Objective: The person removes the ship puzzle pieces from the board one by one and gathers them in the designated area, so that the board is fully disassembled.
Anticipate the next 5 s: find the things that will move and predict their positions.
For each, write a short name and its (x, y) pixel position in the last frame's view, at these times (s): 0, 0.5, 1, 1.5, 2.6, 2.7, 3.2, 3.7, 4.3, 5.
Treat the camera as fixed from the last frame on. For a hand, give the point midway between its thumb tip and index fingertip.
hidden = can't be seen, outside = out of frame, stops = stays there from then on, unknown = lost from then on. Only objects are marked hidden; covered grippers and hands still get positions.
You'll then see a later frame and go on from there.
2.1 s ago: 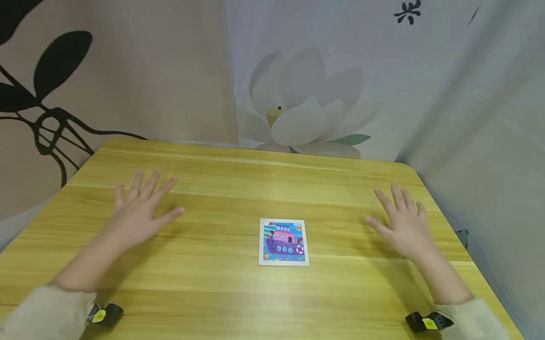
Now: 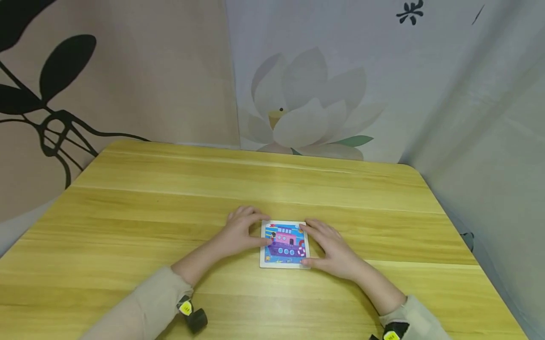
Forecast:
striped corner puzzle piece with red and dark marks: (272, 232) (272, 232) (272, 232) (272, 232) (271, 231) (271, 231) (271, 228) (254, 219) (222, 213) (205, 212)
left hand: (266, 231) (267, 232) (267, 231) (266, 232) (266, 230) (266, 230) (265, 225) (247, 215) (215, 208) (199, 206)

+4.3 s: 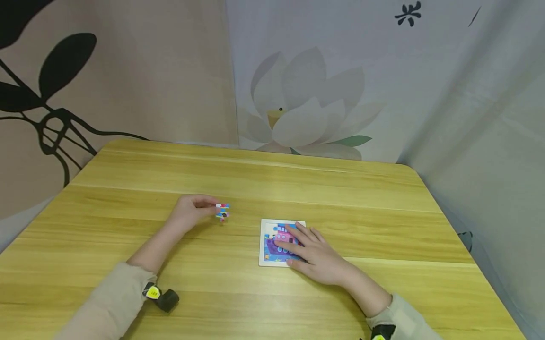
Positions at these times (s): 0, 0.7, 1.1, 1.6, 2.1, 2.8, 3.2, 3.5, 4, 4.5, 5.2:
striped corner puzzle piece with red and dark marks: (222, 212) (205, 210) stops
left hand: (215, 207) (199, 205) (196, 207) (196, 210) (196, 210) (207, 203) (233, 213) (246, 220) (262, 224) (270, 228) (273, 230)

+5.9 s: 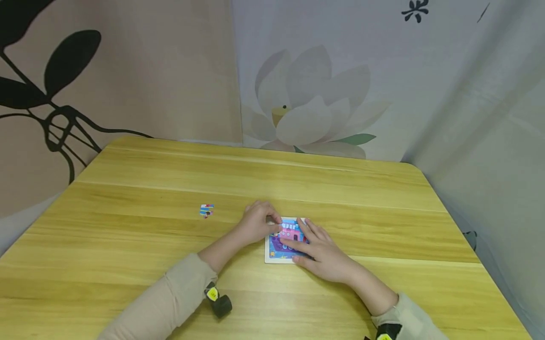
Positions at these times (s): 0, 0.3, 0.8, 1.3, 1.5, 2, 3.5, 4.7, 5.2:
blue puzzle piece with cabin windows: (289, 227) (289, 225) (289, 225) (289, 226) (289, 226) (285, 222) (234, 205) (229, 209) (229, 209)
left hand: (277, 227) (280, 226) (279, 225) (278, 225) (278, 226) (273, 219) (225, 201) (220, 208) (221, 207)

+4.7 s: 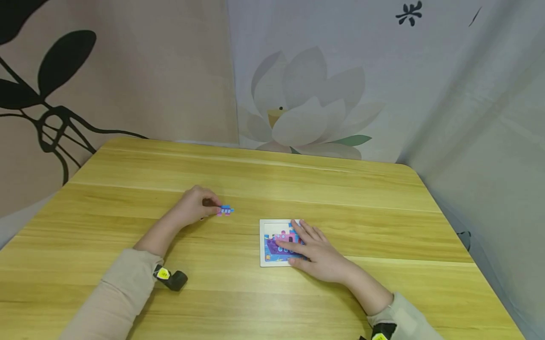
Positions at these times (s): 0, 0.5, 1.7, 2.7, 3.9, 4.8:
left hand: (216, 209) (217, 208) (239, 207) (282, 225) (285, 234) (290, 225)

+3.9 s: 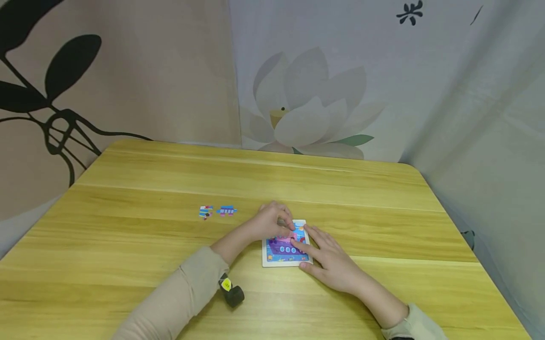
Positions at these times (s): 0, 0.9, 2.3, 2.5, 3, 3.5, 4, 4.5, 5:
light blue corner puzzle piece with cloud: (299, 230) (298, 228) (267, 214) (261, 213) (250, 212) stops
left hand: (288, 234) (292, 225) (261, 210) (255, 208) (245, 206) (245, 207) (245, 207) (244, 208) (248, 207)

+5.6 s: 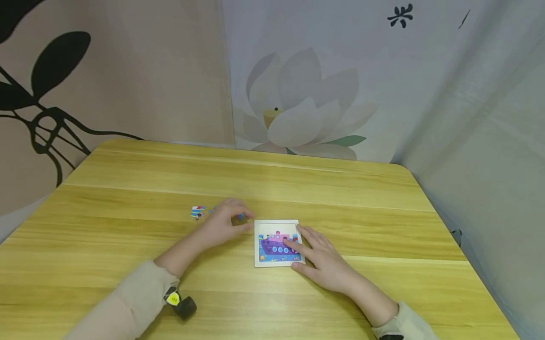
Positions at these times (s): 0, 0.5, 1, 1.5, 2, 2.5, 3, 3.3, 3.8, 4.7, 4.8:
purple and blue puzzle piece with ship's bow: (267, 244) (267, 244) (267, 244) (267, 244) (267, 244) (267, 242) (266, 242) (267, 241) (267, 241) (259, 228) (255, 229)
left hand: (249, 223) (256, 236) (261, 242) (260, 243) (259, 243) (260, 242) (260, 243) (260, 243) (260, 243) (251, 227) (247, 228)

